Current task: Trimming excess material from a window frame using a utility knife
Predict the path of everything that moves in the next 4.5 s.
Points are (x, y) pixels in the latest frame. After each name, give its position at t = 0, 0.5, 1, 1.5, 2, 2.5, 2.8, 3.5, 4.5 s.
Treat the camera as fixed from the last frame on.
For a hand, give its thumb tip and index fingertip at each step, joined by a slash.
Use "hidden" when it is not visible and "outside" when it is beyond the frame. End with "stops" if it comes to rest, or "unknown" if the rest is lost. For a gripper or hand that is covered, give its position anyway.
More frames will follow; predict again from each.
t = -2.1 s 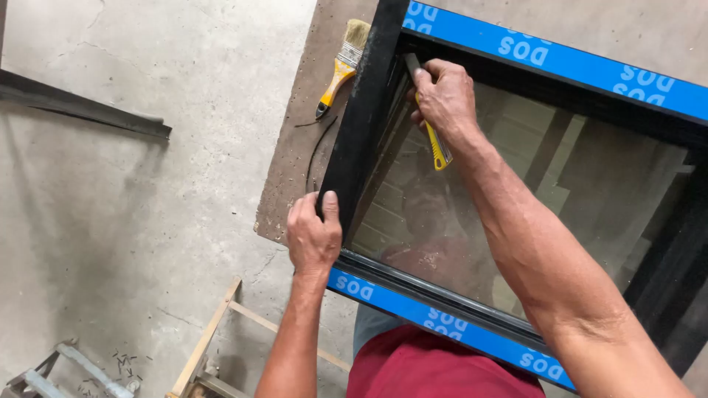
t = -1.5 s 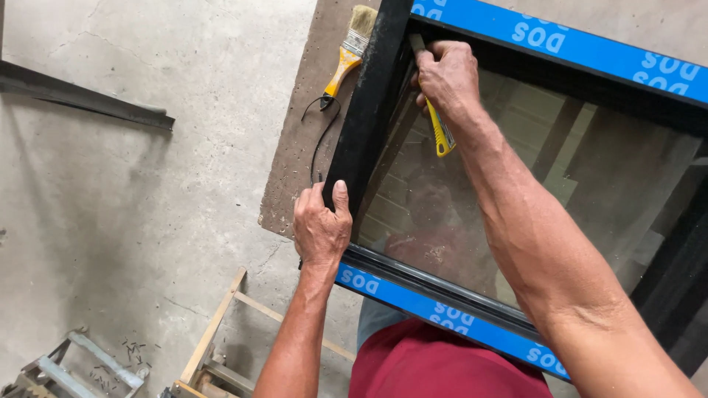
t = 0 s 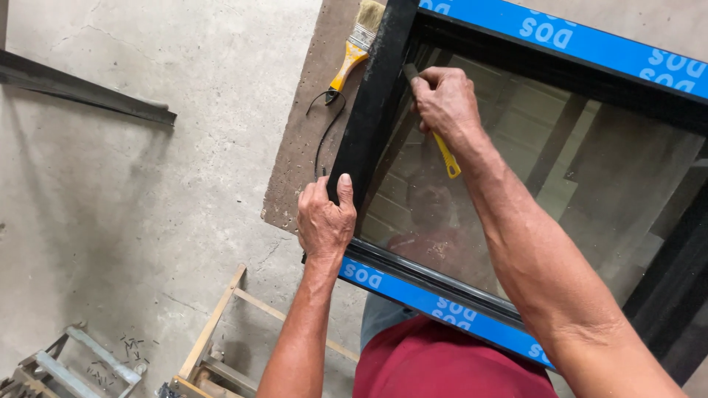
yellow utility knife: (435, 130) (423, 176) (416, 214) (414, 222) (401, 248) (389, 252) (386, 253) (380, 240) (431, 98)
left hand: (345, 178)/(328, 178) (342, 176)/(335, 181) (329, 173)/(337, 190) (333, 172)/(338, 175) (333, 172)/(337, 175) (333, 173)/(339, 176) (333, 171)/(338, 173) (332, 171)/(334, 172) (358, 186)/(334, 182)
right hand: (420, 82)/(410, 100) (400, 131)/(394, 137) (386, 171)/(383, 181) (382, 179)/(380, 192) (368, 216)/(370, 228) (360, 239)/(366, 249) (357, 241)/(367, 251) (356, 239)/(369, 244) (431, 51)/(428, 67)

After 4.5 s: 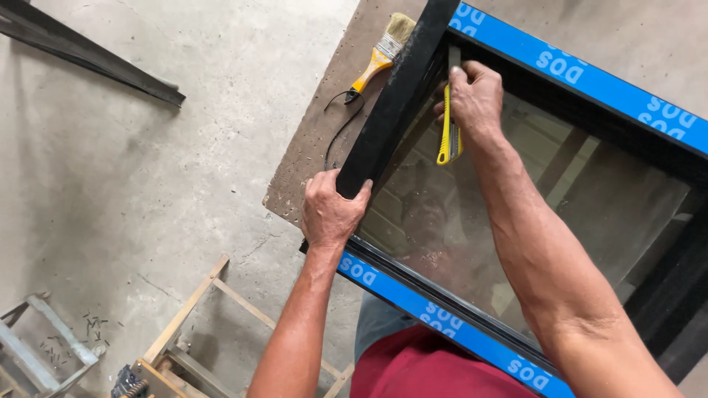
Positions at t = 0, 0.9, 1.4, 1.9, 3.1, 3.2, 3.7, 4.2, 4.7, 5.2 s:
yellow utility knife: (449, 111) (461, 105) (450, 88) (415, 130) (417, 245) (429, 203) (422, 185) (412, 237) (409, 241) (432, 216)
long looped black rubber strip: (337, 134) (337, 134) (337, 134) (337, 134) (337, 134) (338, 141) (324, 154) stops
left hand: (368, 182)/(345, 176) (367, 182)/(346, 174) (369, 185)/(344, 176) (364, 183)/(339, 173) (341, 176)/(330, 161) (355, 177)/(337, 156) (378, 173)/(374, 144) (386, 176)/(385, 148) (380, 188)/(373, 178) (369, 188)/(370, 181)
right hand: (455, 67)/(451, 82) (455, 59)/(445, 67) (441, 62)/(437, 73) (415, 95)/(413, 104) (397, 196)/(392, 202) (418, 160)/(409, 158) (411, 144)/(403, 155) (386, 196)/(388, 211) (383, 199)/(377, 214) (414, 175)/(405, 184)

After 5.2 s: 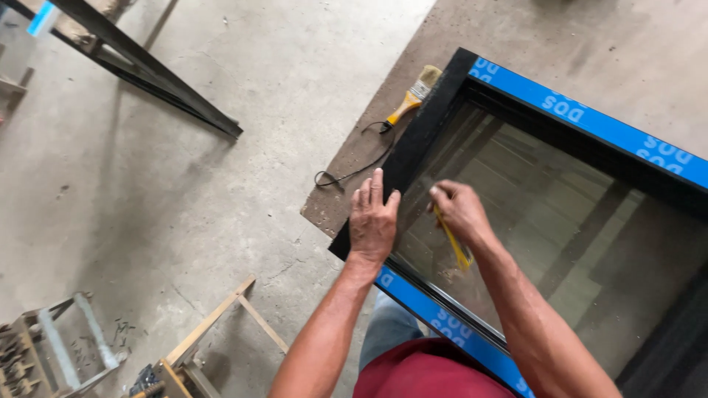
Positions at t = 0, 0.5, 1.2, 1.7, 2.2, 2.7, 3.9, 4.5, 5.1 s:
yellow utility knife: (447, 229) (467, 145) (476, 139) (467, 145) (455, 185) (431, 230) (404, 257) (411, 260) (414, 238)
left hand: (393, 199)/(395, 193) (388, 195)/(388, 185) (387, 194)/(388, 184) (387, 195)/(388, 184) (388, 197)/(389, 183) (354, 185)/(370, 179) (338, 205)/(351, 204) (364, 229)/(359, 213) (369, 232)/(362, 217)
right hand: (433, 191)/(425, 199) (472, 110)/(462, 118) (472, 103)/(464, 112) (466, 110)/(457, 120) (443, 147)/(438, 156) (409, 199)/(410, 214) (377, 238)/(383, 249) (383, 232)/(390, 247) (389, 223)/(394, 238)

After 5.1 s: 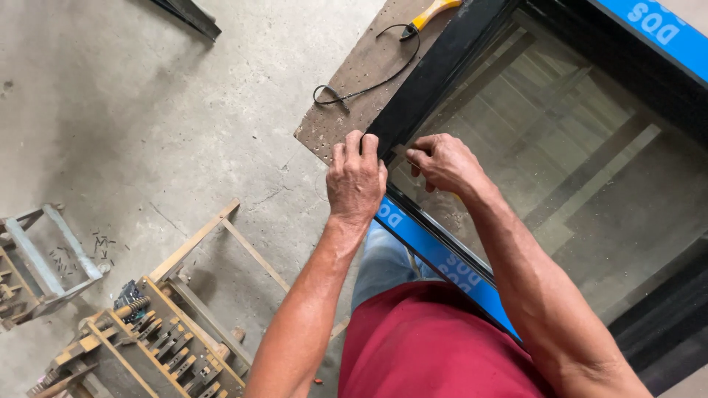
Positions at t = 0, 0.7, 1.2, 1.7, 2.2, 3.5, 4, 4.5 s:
yellow utility knife: (434, 177) (449, 155) (452, 149) (509, 77) (504, 49) (513, 58) (521, 54) (519, 52)
left hand: (378, 165)/(373, 146) (391, 152)/(378, 129) (411, 127)/(405, 103) (451, 75)/(434, 27) (457, 72)/(438, 26) stops
right hand: (407, 156)/(410, 174) (430, 129)/(428, 148) (436, 123)/(432, 137) (529, 27)/(515, 39) outside/(517, 20) outside/(525, 23) outside/(522, 17) outside/(516, 10)

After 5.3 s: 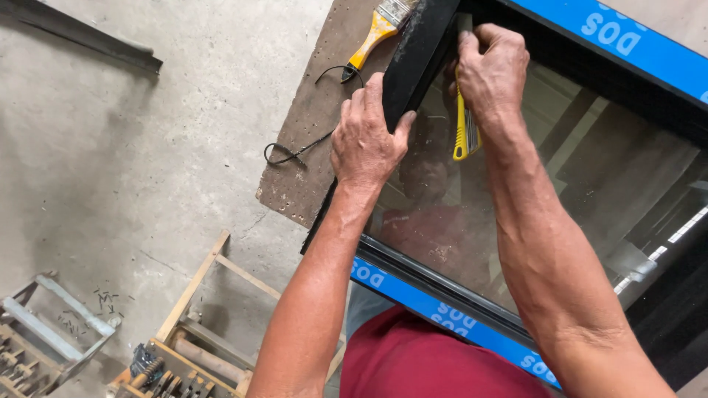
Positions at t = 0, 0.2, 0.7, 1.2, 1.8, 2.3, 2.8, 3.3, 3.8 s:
yellow utility knife: (462, 97) (466, 102) (467, 115) (450, 133) (460, 132) (458, 116) (455, 121) (457, 119) (453, 107)
thin black rubber offcut: hidden hidden hidden hidden hidden hidden (438, 53) (442, 46) (434, 38)
left hand: (411, 115)/(378, 75) (412, 116)/(378, 74) (413, 115)/(381, 73) (410, 112)/(380, 74) (427, 74)/(422, 35) (430, 62)/(425, 67) (426, 61)/(425, 60) (431, 58)/(434, 56) (419, 43)/(418, 47)
right hand: (465, 31)/(463, 62) (463, 37)/(461, 69) (461, 49)/(457, 73) (442, 77)/(437, 98) (451, 77)/(444, 96) (463, 52)/(456, 79) (452, 56)/(451, 84) (455, 53)/(456, 83) (460, 42)/(467, 71)

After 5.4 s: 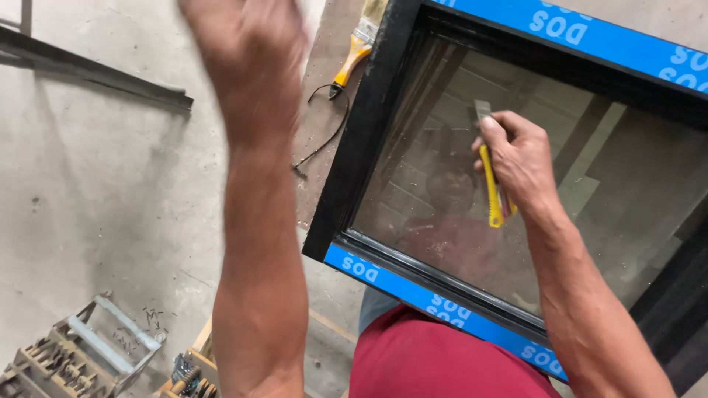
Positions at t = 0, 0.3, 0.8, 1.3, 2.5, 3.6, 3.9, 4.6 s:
yellow utility knife: (490, 168) (475, 206) (422, 263) (398, 243) (390, 230) (393, 248) (392, 246) (382, 240)
thin black rubber offcut: hidden (160, 222) (246, 226) (294, 228) (308, 226) stops
right hand: (486, 118)/(476, 124) (467, 171)/(460, 161) (387, 231)/(385, 221) (365, 236)/(364, 239) (355, 235)/(364, 239) (370, 248)/(359, 251) (364, 240)/(366, 242) (352, 237)/(360, 245)

